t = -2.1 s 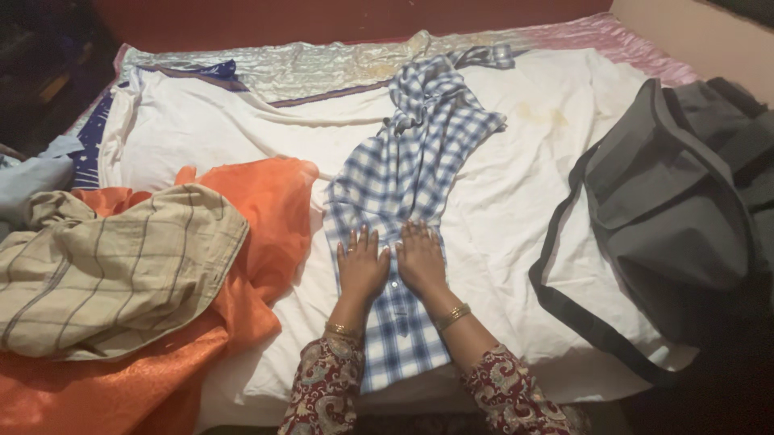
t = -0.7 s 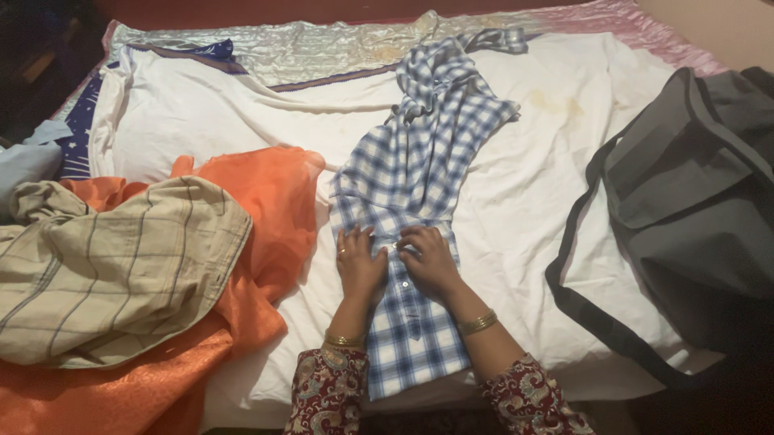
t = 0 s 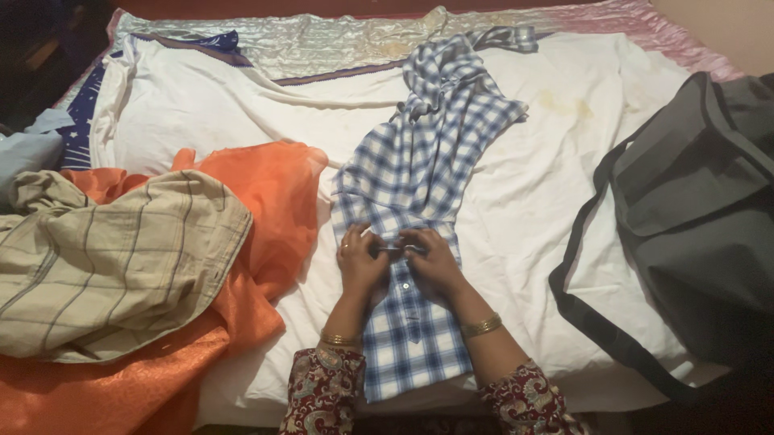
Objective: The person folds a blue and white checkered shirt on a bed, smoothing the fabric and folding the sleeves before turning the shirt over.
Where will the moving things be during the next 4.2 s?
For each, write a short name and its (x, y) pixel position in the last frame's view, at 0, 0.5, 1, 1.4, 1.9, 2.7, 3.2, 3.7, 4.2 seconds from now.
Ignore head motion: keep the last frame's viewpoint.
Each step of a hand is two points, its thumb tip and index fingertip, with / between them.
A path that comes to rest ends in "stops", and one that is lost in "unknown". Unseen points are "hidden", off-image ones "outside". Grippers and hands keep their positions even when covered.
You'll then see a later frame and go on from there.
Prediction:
left hand: (385, 253)/(381, 245) (384, 251)/(376, 248) (386, 258)/(389, 246) (395, 254)/(386, 247) (389, 230)/(381, 217) (413, 222)/(412, 220) (418, 230)/(419, 230) stops
right hand: (406, 254)/(401, 235) (407, 253)/(401, 242) (423, 241)/(428, 225) (424, 234)/(428, 232) (428, 227)/(427, 232) (423, 240)/(428, 243) (421, 235)/(421, 234) stops

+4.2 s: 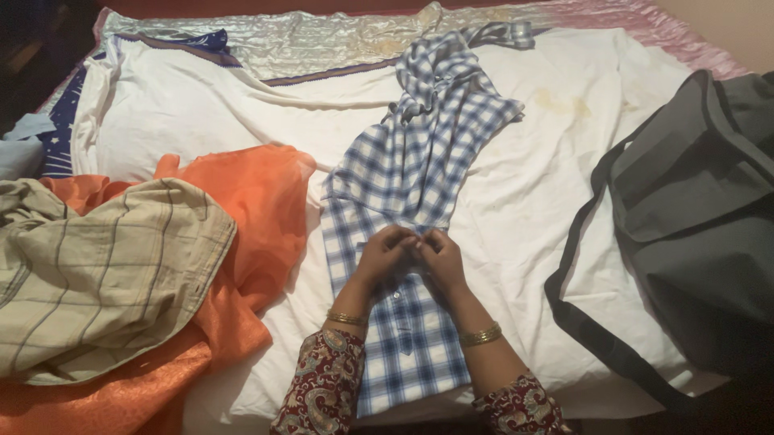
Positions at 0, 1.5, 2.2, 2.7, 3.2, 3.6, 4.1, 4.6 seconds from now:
left hand: (415, 240)/(417, 238) (410, 234)/(411, 234) (411, 234)/(412, 233) (404, 222)/(405, 221) (406, 222)/(407, 219) (399, 218)/(400, 218) (397, 222)/(392, 219) (414, 233)/(407, 231)
right hand: (419, 246)/(420, 245) (417, 246)/(416, 245) (413, 245)/(413, 243) (379, 272)/(378, 261) (343, 315)/(346, 306) (368, 371)/(373, 368) (427, 396)/(376, 385) outside/(372, 430)

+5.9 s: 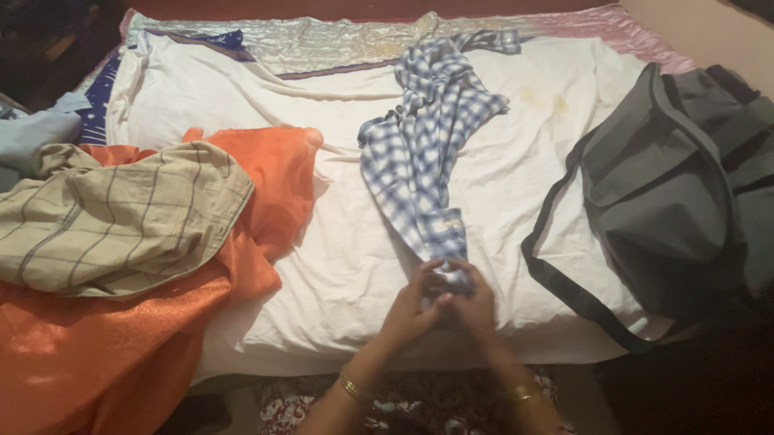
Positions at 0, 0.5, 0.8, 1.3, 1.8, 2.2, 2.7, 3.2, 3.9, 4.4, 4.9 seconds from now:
blue and white checkered shirt: (418, 157) (483, 196) (477, 203) (412, 258) (414, 287) (398, 21) (357, 126) (350, 175) (365, 186) (359, 177) (357, 174)
left hand: (449, 298)/(440, 262) (427, 232)/(430, 235) (378, 187)/(390, 186) (277, 255)/(289, 253) (233, 135)/(241, 133) (172, 36)/(178, 35) (246, 219)/(266, 215) (319, 272)/(310, 285) (305, 319)/(312, 341) (334, 327)/(333, 339) (344, 309)/(333, 310)
right hand: (452, 291)/(457, 262) (648, 318)/(648, 302) (731, 344)/(736, 331) (765, 337)/(749, 327) (718, 180)/(708, 179) (687, 87)/(685, 86) (604, 152)/(604, 137) (560, 224)/(559, 212) (583, 231)/(595, 216) (438, 265)/(438, 253) (434, 264)/(437, 257)

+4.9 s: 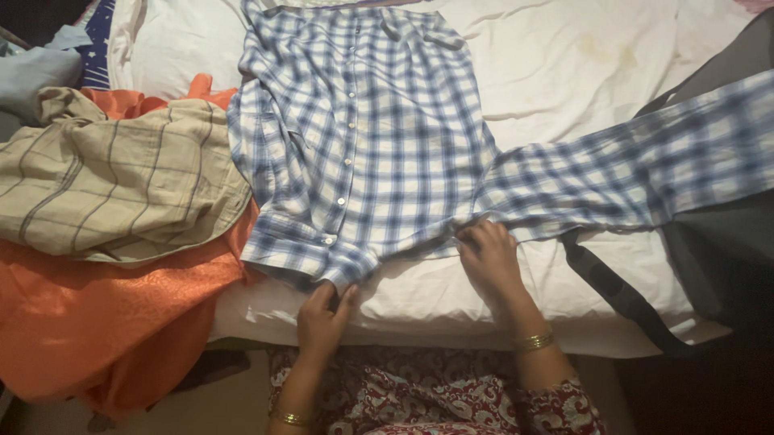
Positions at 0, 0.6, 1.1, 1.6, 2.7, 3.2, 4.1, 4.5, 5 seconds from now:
left hand: (355, 291)/(343, 291) (353, 310)/(342, 315) (362, 329)/(351, 301) (330, 273)/(333, 264) (346, 274)/(341, 263) (356, 298)/(346, 293) (308, 283)/(294, 285) (341, 268)/(335, 230) (327, 207)/(323, 204)
right hand: (458, 247)/(461, 239) (479, 269)/(481, 263) (329, 284)/(349, 265) (355, 256)/(353, 254) (334, 261)/(361, 266) (363, 245)/(369, 262) (405, 230)/(389, 243) (398, 235)/(385, 245) (387, 244)/(379, 255)

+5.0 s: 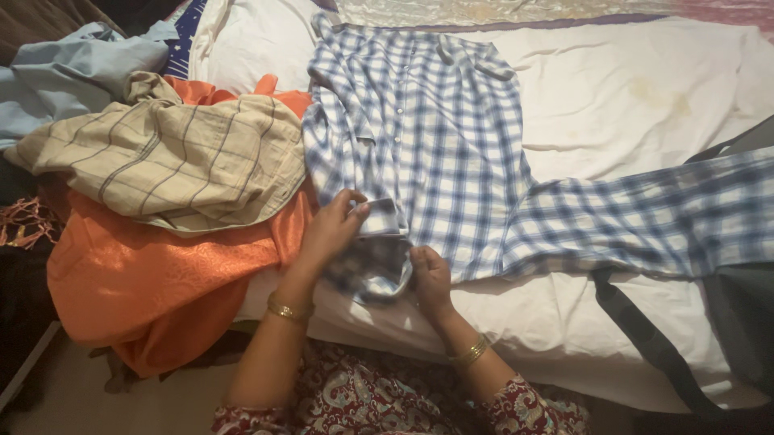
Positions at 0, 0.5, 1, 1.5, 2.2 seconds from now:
left hand: (365, 207)/(360, 204) (342, 238)/(328, 229) (318, 222)/(322, 225) (325, 215)/(327, 215) (314, 231)/(322, 223)

